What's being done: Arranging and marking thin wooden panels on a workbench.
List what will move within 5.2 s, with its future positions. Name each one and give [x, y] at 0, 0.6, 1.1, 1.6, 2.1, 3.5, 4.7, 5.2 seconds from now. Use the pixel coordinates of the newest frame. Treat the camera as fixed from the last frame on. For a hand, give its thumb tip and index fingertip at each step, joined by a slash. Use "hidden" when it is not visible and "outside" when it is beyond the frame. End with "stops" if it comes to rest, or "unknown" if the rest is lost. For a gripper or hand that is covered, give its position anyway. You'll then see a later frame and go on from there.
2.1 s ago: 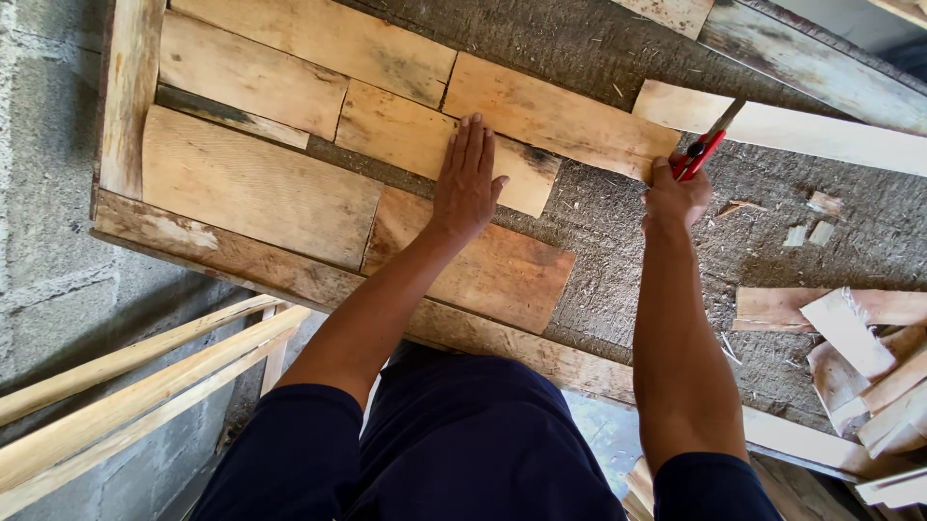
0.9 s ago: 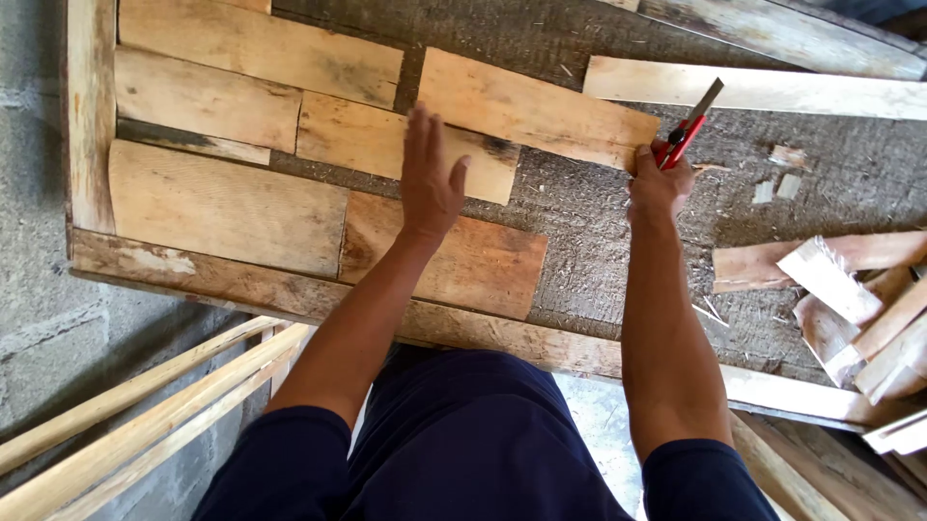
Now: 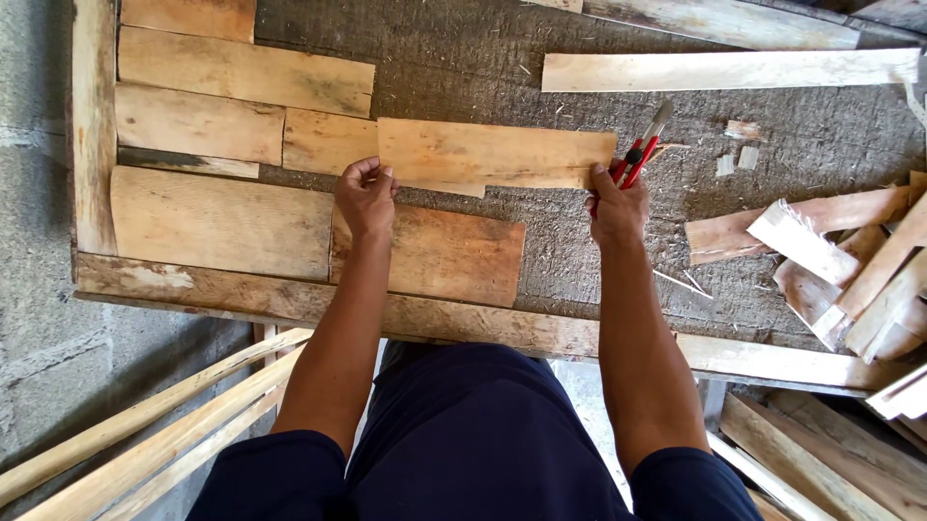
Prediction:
thin tan wooden panel: [495, 155] [501, 168] [499, 190] [496, 190] [491, 191] [465, 102] stops
red utility knife: [643, 151] [645, 165] [634, 178] [631, 181] [626, 188] [594, 111] stops
left hand: [389, 168]/[383, 161] [391, 173]/[385, 168] [394, 200]/[389, 203] [391, 201]/[386, 205] [387, 205]/[380, 209] [347, 139]/[357, 108] stops
right hand: [599, 166]/[605, 165] [607, 178]/[613, 174] [587, 193]/[605, 185] [581, 192]/[597, 188] [581, 195]/[591, 195] [561, 122]/[573, 126] [565, 130]/[575, 130] [566, 131]/[575, 133]

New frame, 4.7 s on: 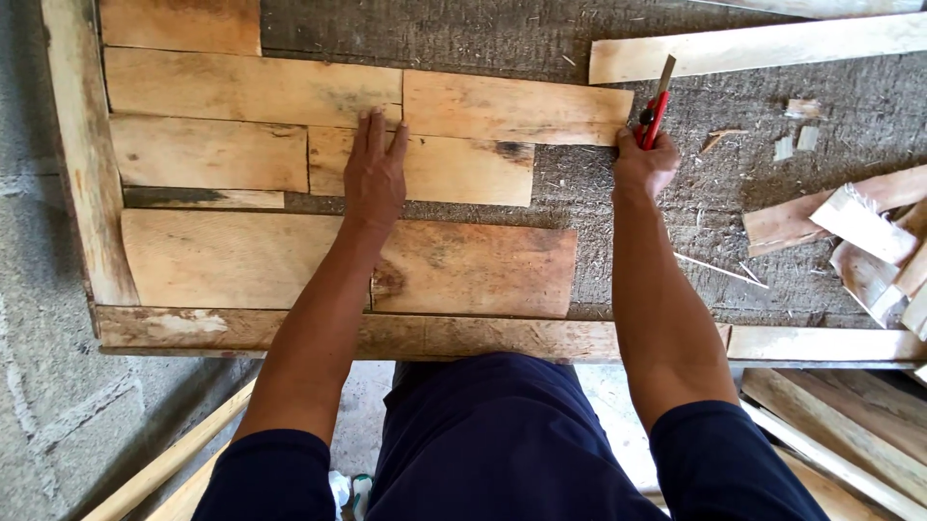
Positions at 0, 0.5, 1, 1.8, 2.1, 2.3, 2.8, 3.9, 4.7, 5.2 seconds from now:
red utility knife: [656, 110] [660, 115] [681, 138] [662, 124] [677, 146] [674, 145] [654, 166] [627, 135] [629, 134] [627, 147]
left hand: [387, 160]/[403, 122] [383, 160]/[402, 120] [388, 153]/[382, 111] [395, 160]/[390, 128] [396, 162]/[389, 127] [389, 147]/[390, 120] [499, 133]/[504, 125] [583, 151]/[593, 145] [584, 153]/[588, 129] [582, 149]/[600, 121]
right hand: [623, 132]/[634, 131] [626, 134]/[636, 135] [641, 141]/[652, 145] [629, 142]/[639, 143] [644, 155]/[654, 152] [639, 158]/[650, 159] [650, 179]/[665, 163] [615, 182]/[643, 133] [614, 166]/[640, 129] [621, 176]/[637, 144]

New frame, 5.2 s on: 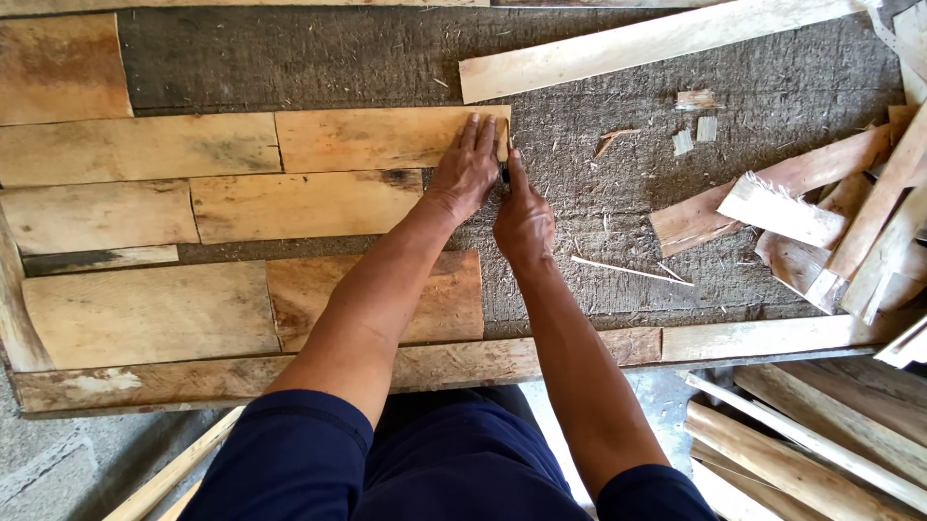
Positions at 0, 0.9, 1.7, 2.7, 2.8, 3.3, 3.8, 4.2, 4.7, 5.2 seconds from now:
red utility knife: [508, 156] [510, 173] [509, 193] [509, 138] [510, 134] [507, 167] [523, 174] [512, 138] stops
right hand: [509, 186]/[518, 152] [510, 201]/[518, 171] [512, 227]/[517, 192] [507, 173]/[520, 129] [502, 174]/[520, 130] [506, 192]/[512, 160] [527, 202]/[531, 171] [510, 172]/[523, 131] stops

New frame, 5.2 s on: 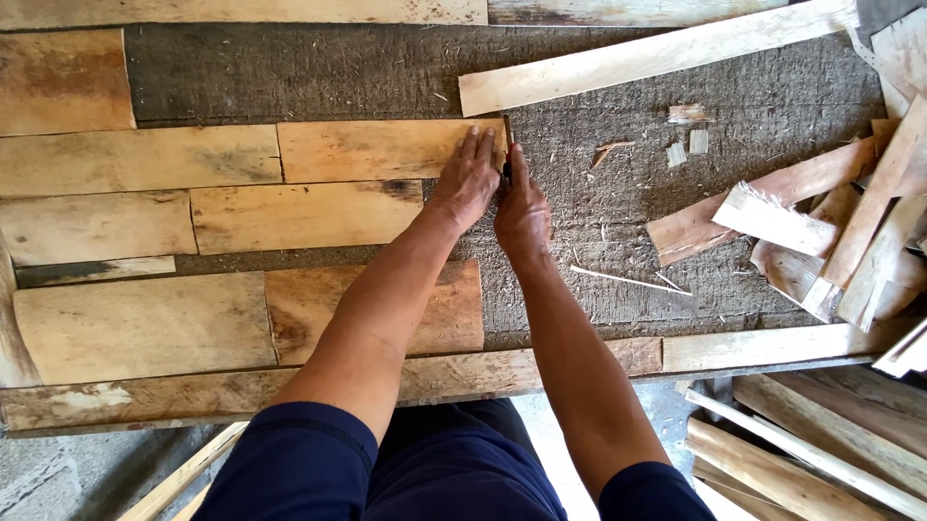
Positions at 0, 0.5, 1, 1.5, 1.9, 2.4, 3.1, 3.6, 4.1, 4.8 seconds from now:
red utility knife: [508, 151] [509, 149] [517, 195] [511, 148] [509, 149] [508, 146] [530, 191] [518, 168] [546, 170] [596, 151]
left hand: [482, 169]/[495, 136] [482, 175]/[483, 178] [483, 176]/[485, 152] [480, 175]/[487, 138] [482, 172]/[494, 129] [482, 172]/[494, 127] [478, 164]/[488, 133] stops
right hand: [509, 185]/[522, 144] [511, 187]/[518, 145] [530, 224]/[522, 193] [509, 177]/[519, 144] [507, 178]/[517, 142] [504, 182]/[518, 138] [529, 212]/[517, 185] [531, 192]/[537, 150] [543, 209]/[567, 171] [604, 169]/[622, 136]

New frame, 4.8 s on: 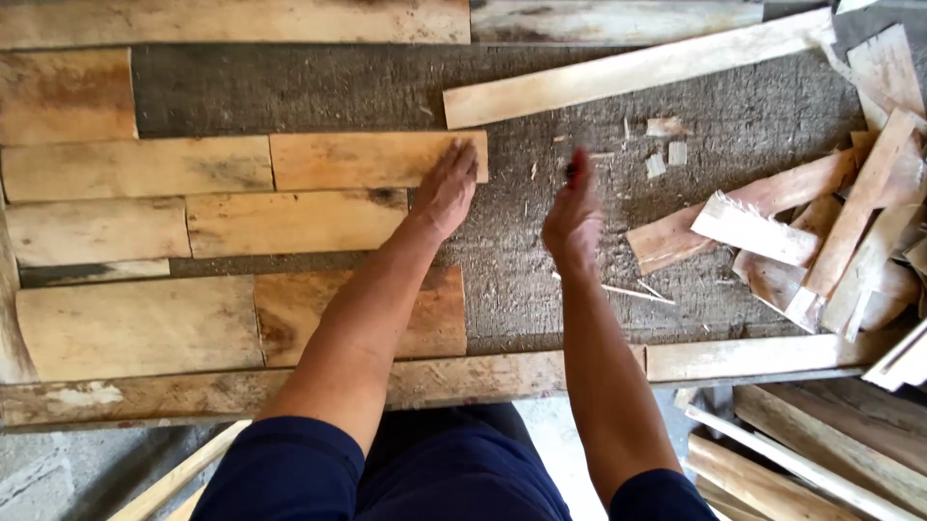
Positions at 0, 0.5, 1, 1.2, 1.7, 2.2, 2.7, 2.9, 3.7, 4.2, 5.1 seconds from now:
thin tan wooden panel: [378, 161] [376, 153] [367, 162] [367, 162] [372, 154] [369, 153] [395, 144] stops
red utility knife: [575, 168] [583, 230] [532, 222] [439, 194] [394, 114] [390, 110] [390, 146] [311, 174] [269, 182] stops
left hand: [460, 176]/[474, 152] [458, 164]/[458, 147] [316, 187]/[316, 154] [253, 182]/[249, 156] [253, 181]/[253, 150] [259, 180]/[253, 148] [260, 185]/[253, 154] [260, 186]/[254, 157] [261, 190]/[256, 158] [257, 184]/[251, 152] [261, 184]/[253, 150]
right hand: [584, 185]/[600, 154] [582, 255]/[605, 222] [525, 266]/[506, 231] [443, 230]/[428, 209] [420, 169]/[386, 127] [410, 187]/[381, 126] [394, 184]/[381, 162] [321, 205]/[297, 187] [280, 216]/[281, 168] [281, 212]/[275, 166] [273, 209]/[275, 164]

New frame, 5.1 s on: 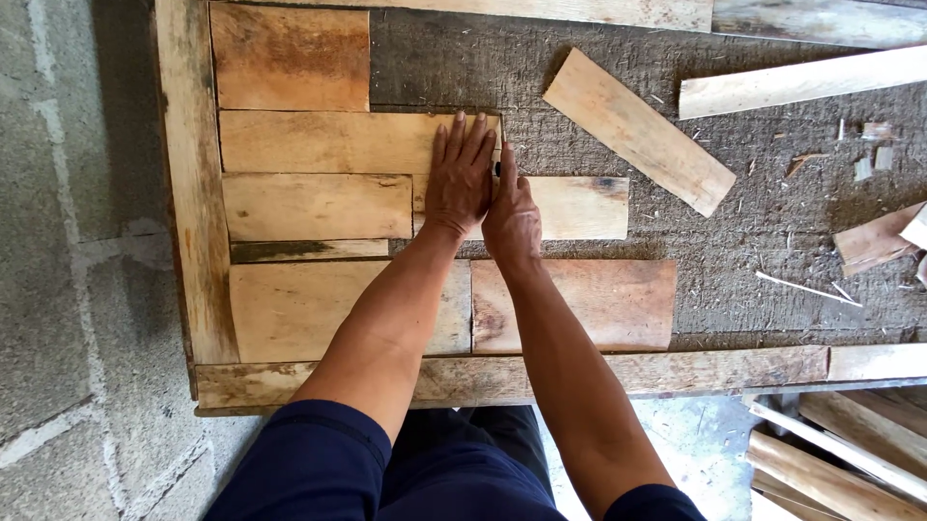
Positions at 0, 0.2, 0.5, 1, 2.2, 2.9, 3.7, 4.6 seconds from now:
red utility knife: [501, 153] [503, 150] [502, 153] [501, 171] [519, 160] [506, 152] [510, 197] [504, 147]
right hand: [496, 188]/[516, 143] [501, 183]/[513, 139] [503, 184]/[510, 143] [514, 197]/[511, 157] [524, 193]/[531, 156] [505, 181]/[517, 139] [519, 224]/[517, 184] [506, 177]/[513, 137]

